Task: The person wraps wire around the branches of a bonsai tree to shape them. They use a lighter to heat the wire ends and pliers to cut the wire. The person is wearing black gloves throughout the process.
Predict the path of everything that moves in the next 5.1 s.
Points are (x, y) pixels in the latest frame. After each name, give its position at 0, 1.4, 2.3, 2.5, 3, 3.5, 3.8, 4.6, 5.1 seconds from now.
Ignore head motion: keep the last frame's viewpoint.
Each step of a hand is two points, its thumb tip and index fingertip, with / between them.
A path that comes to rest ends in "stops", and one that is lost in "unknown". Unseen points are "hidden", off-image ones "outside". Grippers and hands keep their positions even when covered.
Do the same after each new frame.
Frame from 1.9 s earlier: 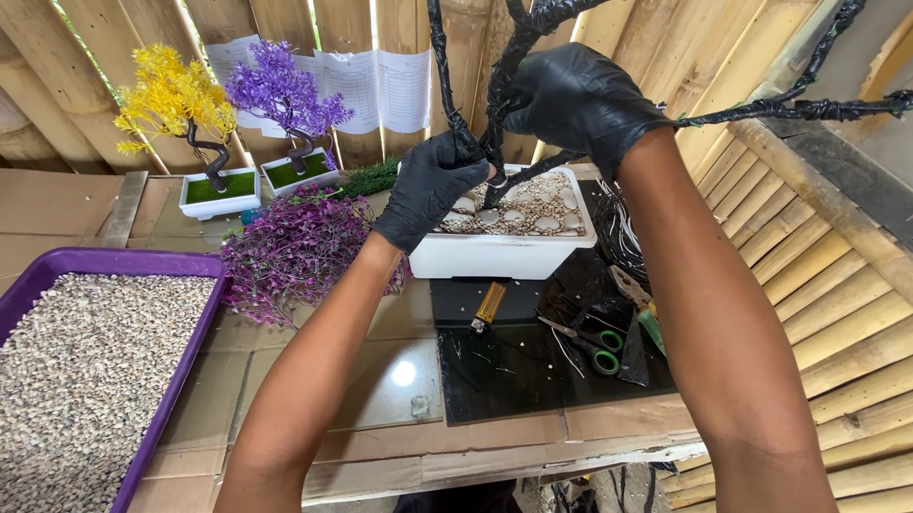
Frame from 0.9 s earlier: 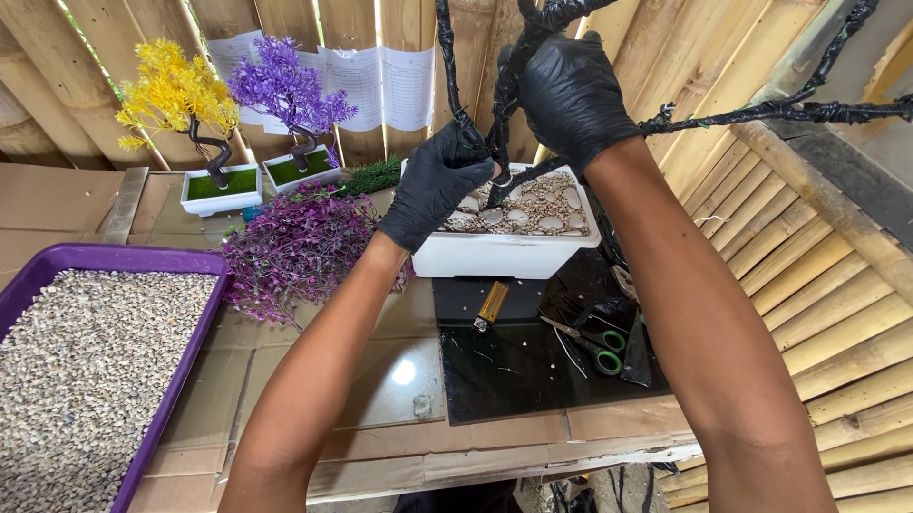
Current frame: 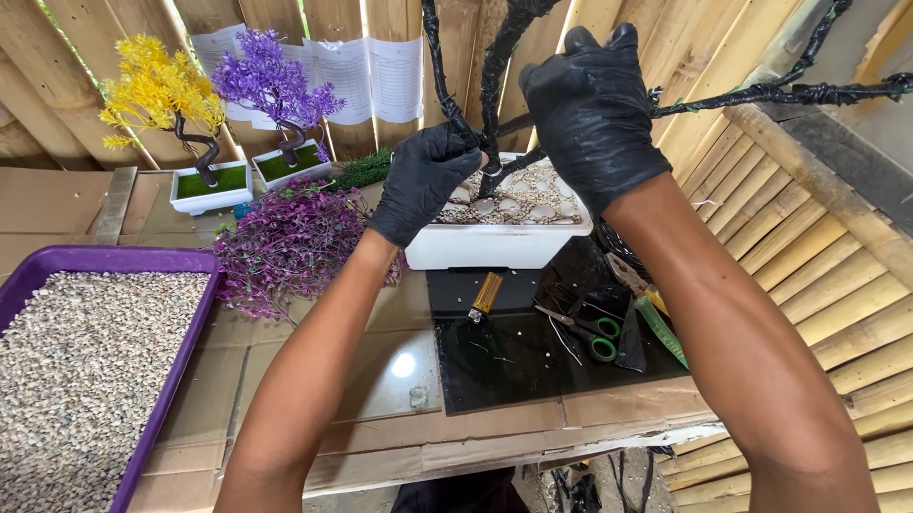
left hand: (487, 152)/(484, 161) (476, 169)/(468, 171) (451, 162)/(451, 169) (449, 161)/(451, 170) (451, 167)/(453, 170) (456, 162)/(453, 165) (454, 161)/(451, 168) (449, 159)/(444, 162) (449, 150)/(444, 153)
right hand: (620, 24)/(605, 60) (435, 207)/(444, 192) (477, 176)/(509, 134) (474, 172)/(505, 129) (469, 153)/(485, 135) (469, 152)/(484, 141) (470, 157)/(485, 139) (477, 155)/(489, 139) (478, 154)/(489, 140)

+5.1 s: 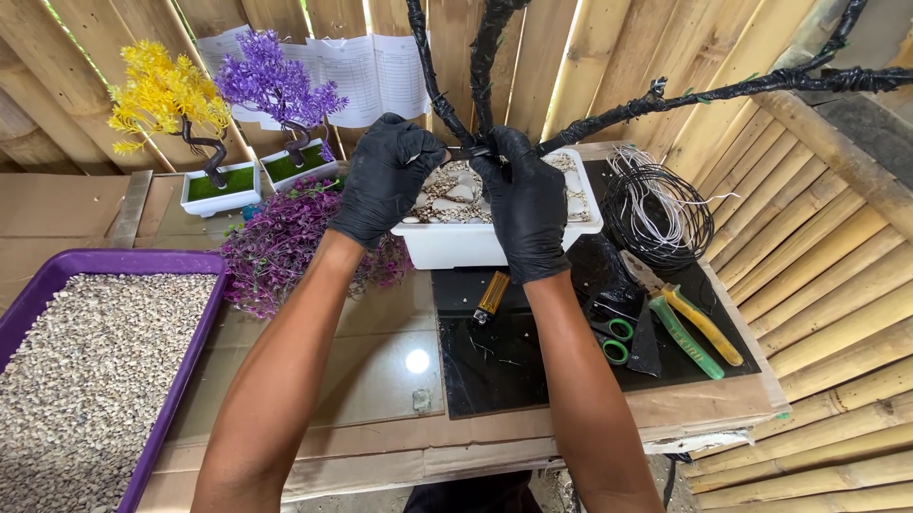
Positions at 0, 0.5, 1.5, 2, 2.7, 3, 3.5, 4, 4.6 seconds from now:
left hand: (448, 146)/(442, 150) (443, 121)/(444, 139) (448, 120)/(461, 139) (474, 149)/(470, 154) (467, 157)/(463, 166) (461, 141)/(459, 142) (471, 136)/(459, 134) (475, 126)/(461, 119) (480, 135)/(478, 129)
right hand: (478, 149)/(490, 134) (483, 155)/(492, 132) (478, 154)/(491, 137) (481, 155)/(500, 137) (470, 156)/(501, 136) (462, 166)/(489, 132) (478, 150)/(496, 132) stops

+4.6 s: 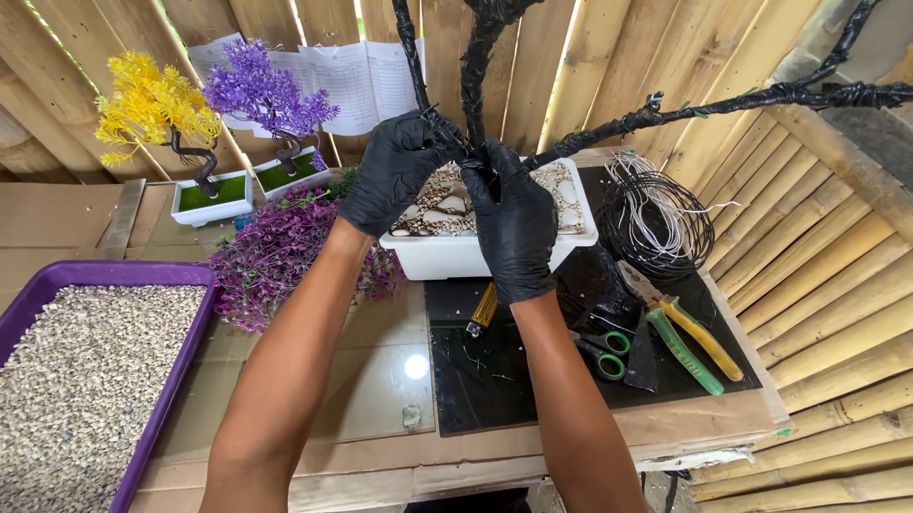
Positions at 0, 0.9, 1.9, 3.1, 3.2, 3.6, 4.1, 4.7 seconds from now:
left hand: (468, 147)/(466, 141) (443, 135)/(456, 130) (448, 135)/(449, 128) (454, 169)/(457, 166) (452, 161)/(455, 161) (455, 153)/(457, 150) (450, 152)/(453, 157) (444, 145)/(445, 151)
right hand: (467, 166)/(486, 145) (468, 167)/(485, 145) (472, 168)/(491, 143) (462, 177)/(482, 147) (463, 176)/(481, 145) (465, 166)/(481, 146) (472, 173)/(481, 150) (469, 322)/(470, 279)

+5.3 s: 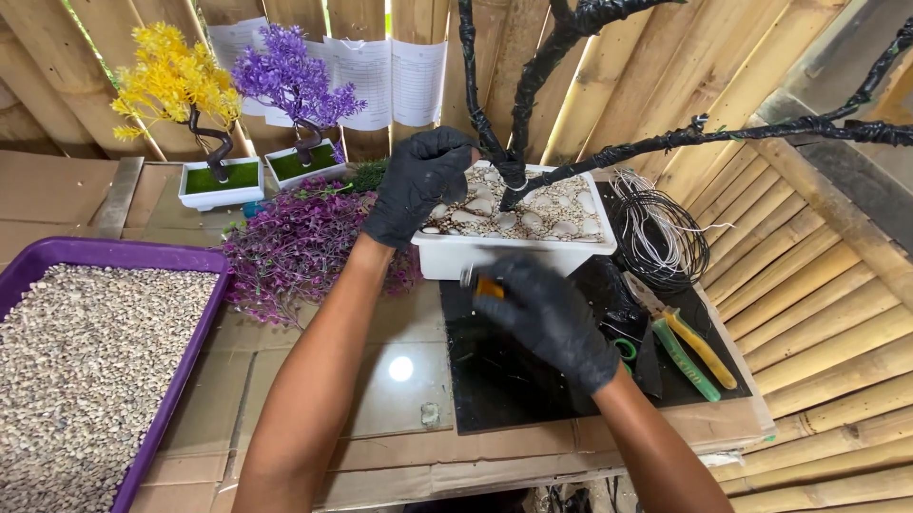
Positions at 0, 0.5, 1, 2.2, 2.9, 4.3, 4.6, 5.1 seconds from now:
yellow lighter: (485, 286) (471, 201) (464, 205) (420, 189) (416, 191) (436, 192) (428, 200) (423, 196)
left hand: (472, 148)/(473, 149) (478, 143)/(484, 143) (471, 145)/(476, 145) (425, 172)/(435, 138) (446, 189)/(437, 175) (461, 198)/(440, 184) (454, 204)/(432, 197) (446, 200)/(426, 192)
right hand: (466, 304)/(475, 269) (456, 199)/(475, 193) (494, 178)/(536, 144) (498, 161)/(530, 125) (493, 155)/(525, 126) (490, 157)/(523, 131) stops

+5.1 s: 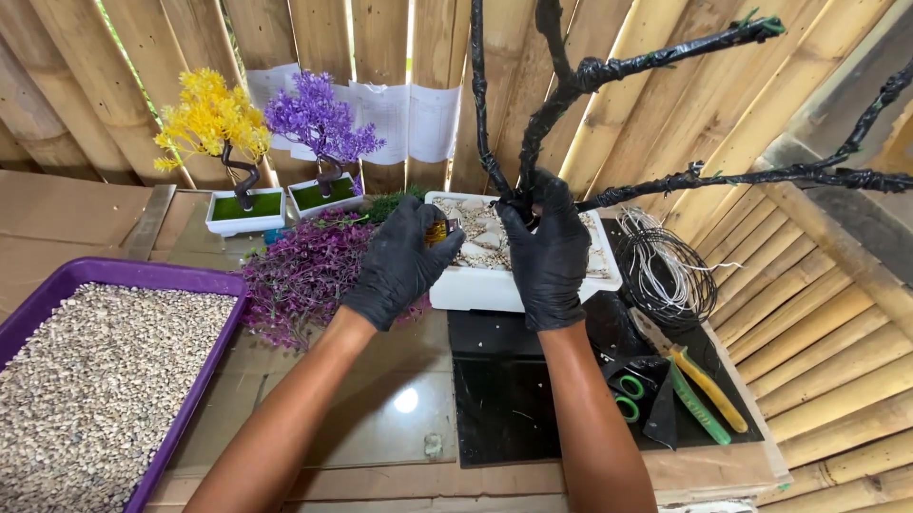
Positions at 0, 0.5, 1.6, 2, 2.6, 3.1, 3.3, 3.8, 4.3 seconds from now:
yellow lighter: (437, 231) (443, 228) (463, 220) (455, 212) (475, 207) (455, 216) (454, 235) (467, 225) (476, 225)
left hand: (459, 236)/(440, 227) (466, 235)/(449, 217) (471, 230)/(465, 208) (470, 218)/(460, 200) (491, 212)/(480, 195) (460, 229)/(457, 199) (476, 242)/(459, 222) (488, 226)/(467, 213) (498, 230)/(474, 215)
right hand: (503, 201)/(529, 175) (508, 201)/(532, 171) (520, 206)/(532, 172) (517, 206)/(530, 172) (514, 205)/(531, 175) (511, 204)/(530, 181) (510, 205)/(530, 182) (512, 199)/(531, 183) (514, 197)/(534, 185)

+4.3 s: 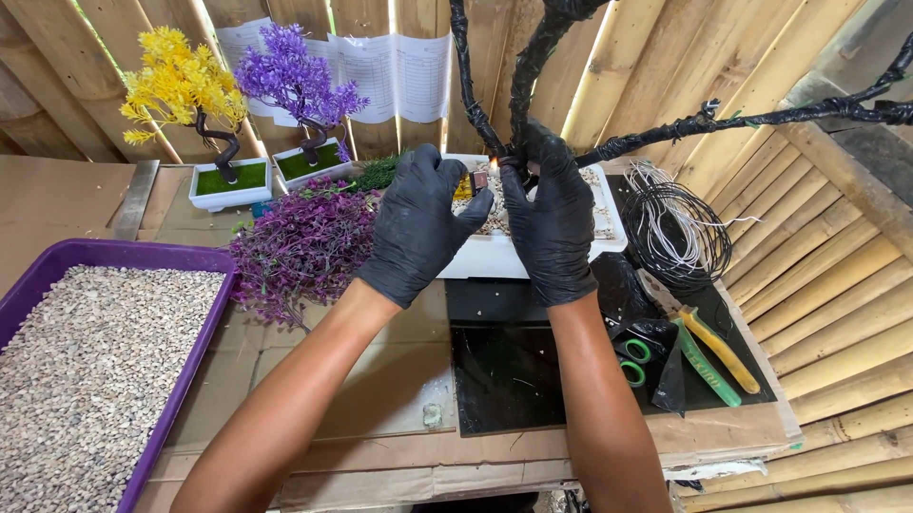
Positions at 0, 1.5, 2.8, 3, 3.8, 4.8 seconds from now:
yellow lighter: (464, 187) (442, 188) (454, 152) (455, 151) (489, 104) (379, 232)
left hand: (488, 192)/(461, 176) (451, 195)/(452, 166) (449, 154)/(431, 152) (442, 147)/(438, 146) (457, 89)/(472, 56) (361, 241)/(365, 221)
right hand: (502, 153)/(524, 138) (505, 157)/(525, 128) (503, 156)/(523, 130) (504, 157)/(522, 136) (510, 162)/(525, 125) (576, 190)/(595, 152)

